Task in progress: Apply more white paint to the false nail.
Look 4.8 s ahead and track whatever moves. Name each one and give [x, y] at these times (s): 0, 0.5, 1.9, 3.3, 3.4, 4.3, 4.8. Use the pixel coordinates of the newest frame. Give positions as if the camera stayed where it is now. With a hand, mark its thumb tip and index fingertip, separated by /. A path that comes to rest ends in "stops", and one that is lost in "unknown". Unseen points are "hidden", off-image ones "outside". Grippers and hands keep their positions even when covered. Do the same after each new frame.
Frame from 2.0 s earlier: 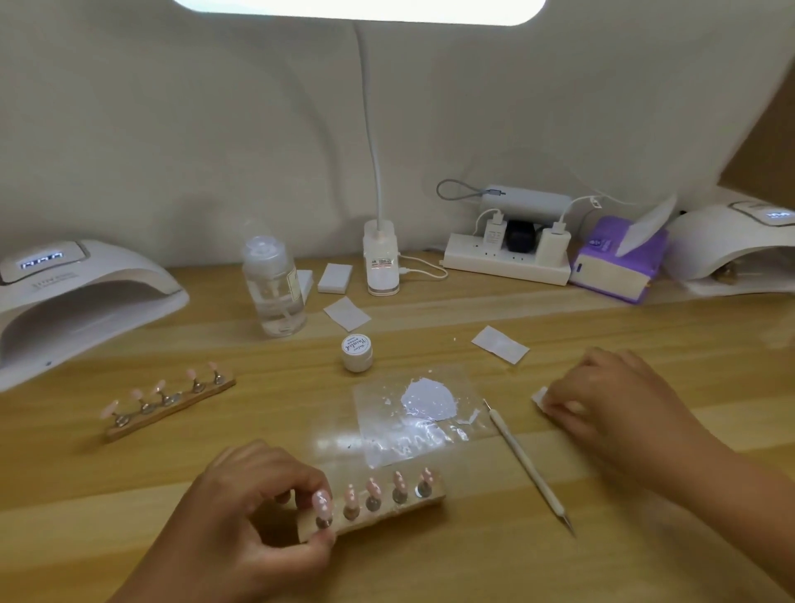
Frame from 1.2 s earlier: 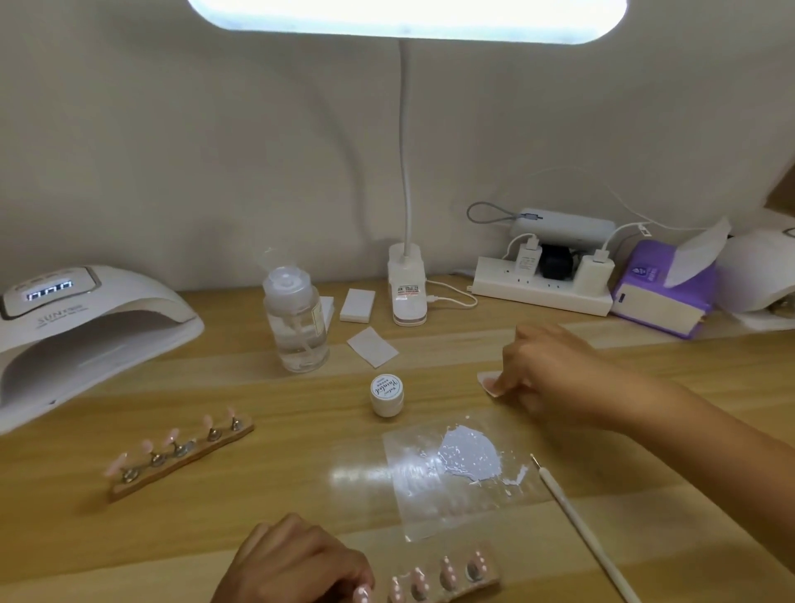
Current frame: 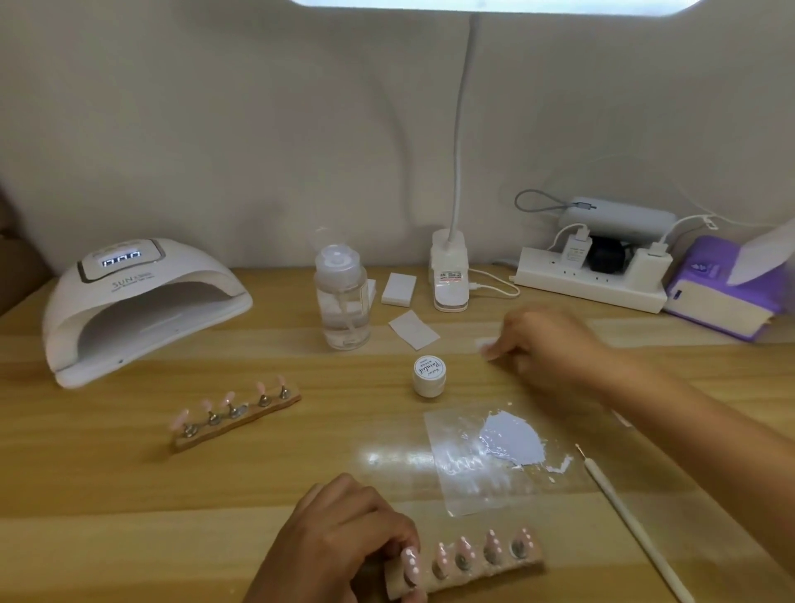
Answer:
wooden stand with white-dotted pink nails: [466, 564] [432, 549] [370, 496] [403, 549] [403, 552] [404, 556] [377, 501]
crumpled white wipe: [488, 347] [530, 377] outside outside outside outside [447, 556]
left hand: [435, 571]/[421, 576] [376, 587]/[381, 557] [328, 554]/[336, 506] [356, 591]/[361, 560] [358, 593]/[363, 562] [360, 600]/[366, 565] [336, 542]/[344, 514]
right hand: [481, 343]/[473, 345] [570, 388]/[526, 376] outside outside outside outside outside/[441, 558]

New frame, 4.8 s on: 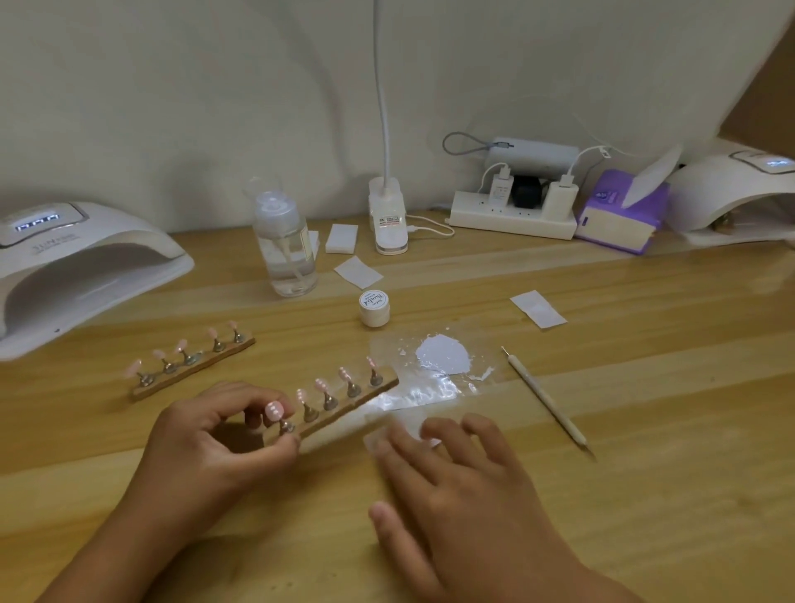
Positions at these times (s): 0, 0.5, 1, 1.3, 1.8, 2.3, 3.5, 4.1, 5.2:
wooden stand with white-dotted pink nails: [332, 407] [357, 437] [398, 458] stops
double-ended dotting tool: [547, 399] [547, 399] [547, 399] [547, 399] [579, 353] [585, 416] [609, 413] [509, 379] [364, 388]
crumpled white wipe: [395, 439] [480, 531] [625, 339] [600, 344] [636, 341] [586, 357] [606, 340] [577, 391] [566, 368]
left hand: [299, 446]/[302, 417] [315, 476]/[319, 447] [364, 497]/[372, 437] [566, 403]/[511, 453] [584, 396]/[573, 395] [607, 466]/[598, 442] [617, 446]/[612, 466] [467, 359]/[453, 369] [350, 396]/[347, 389]
right hand: [386, 505]/[391, 445] [494, 548]/[466, 527] [617, 322]/[617, 330] [597, 317]/[589, 324] [639, 314]/[631, 322] [613, 331]/[576, 337] [625, 342]/[611, 317] [593, 386]/[576, 363] [589, 361]/[564, 355]

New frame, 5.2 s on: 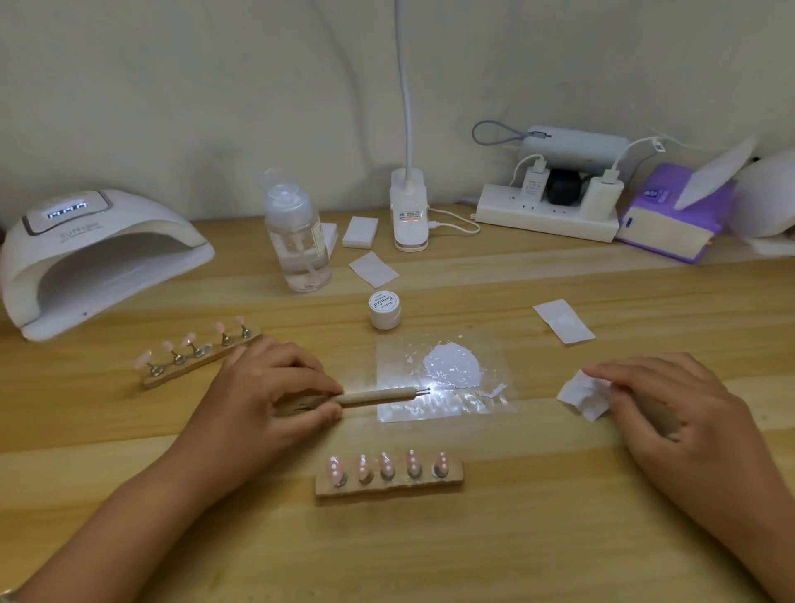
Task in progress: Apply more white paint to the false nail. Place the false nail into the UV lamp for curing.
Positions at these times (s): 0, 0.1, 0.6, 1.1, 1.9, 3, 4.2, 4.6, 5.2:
wooden stand with white-dotted pink nails: [389, 476] [389, 476] [389, 476] [390, 481] [709, 374] [749, 326] [786, 307] outside outside
left hand: [344, 408]/[345, 397] [344, 413]/[346, 398] [284, 384]/[293, 396] [345, 506]/[341, 479] [719, 381]/[686, 389] [780, 322]/[737, 312] [748, 346]/[705, 288] [770, 323]/[725, 263] [768, 402]/[714, 333]
right hand: [614, 388]/[586, 379] [635, 398]/[582, 380] [626, 369]/[594, 358] [489, 447]/[498, 452] outside outside outside outside outside

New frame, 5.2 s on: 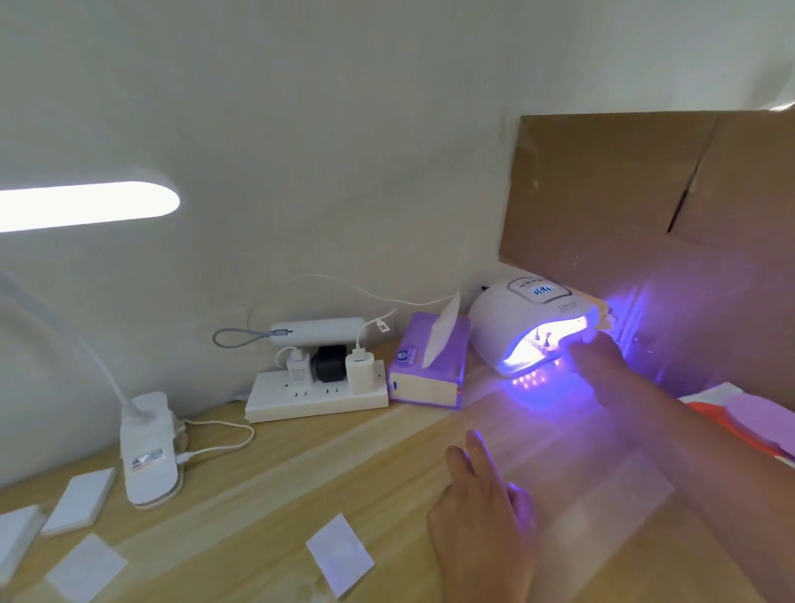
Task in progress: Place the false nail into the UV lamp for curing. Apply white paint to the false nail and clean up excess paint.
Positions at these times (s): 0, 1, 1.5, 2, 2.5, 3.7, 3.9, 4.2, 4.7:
left hand: [547, 560]/[489, 487] [521, 482]/[490, 460] outside outside outside outside outside outside outside
right hand: [573, 353]/[561, 349] [544, 299]/[528, 270] [334, 597]/outside outside outside outside outside outside outside

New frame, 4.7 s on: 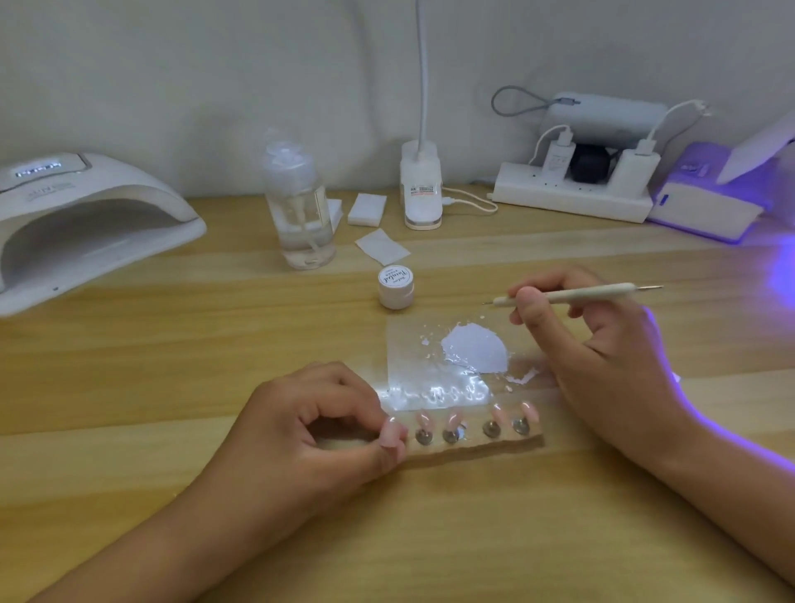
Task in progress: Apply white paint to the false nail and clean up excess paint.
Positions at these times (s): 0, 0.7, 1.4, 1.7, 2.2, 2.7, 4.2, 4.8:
double-ended dotting tool: [573, 295] [577, 298] [565, 295] [542, 300] [538, 304] [540, 306] [548, 306] [552, 304]
single pink false nail on metal holder: [527, 416] [525, 414] [399, 355] [396, 350] [400, 360] stops
left hand: [410, 447]/[400, 451] [556, 430]/[534, 436] [422, 363]/[412, 352] [421, 370]/[419, 351] [409, 369]/[422, 361] stops
right hand: [519, 293]/[509, 304] [519, 298]/[506, 301] [503, 305]/[503, 331] [492, 314]/[496, 342] [491, 314]/[498, 341] [493, 316]/[497, 341] [499, 314]/[503, 337] [501, 310]/[507, 333]

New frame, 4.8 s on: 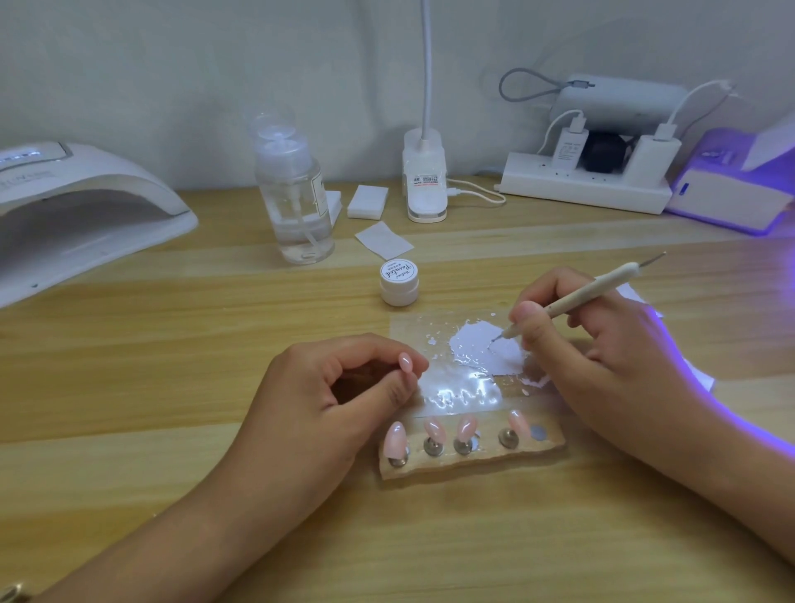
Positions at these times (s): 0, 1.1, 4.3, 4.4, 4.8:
double-ended dotting tool: [576, 297] [571, 314] hidden [634, 364] [660, 285]
single pink false nail on metal holder: [406, 363] [406, 363] [480, 413] stops
left hand: [414, 374]/[428, 367] [416, 372]/[429, 367] [483, 420]/[509, 419] [484, 422]/[508, 421] [489, 420]/[502, 416]
right hand: [515, 305]/[521, 331] [510, 332]/[518, 338] unknown

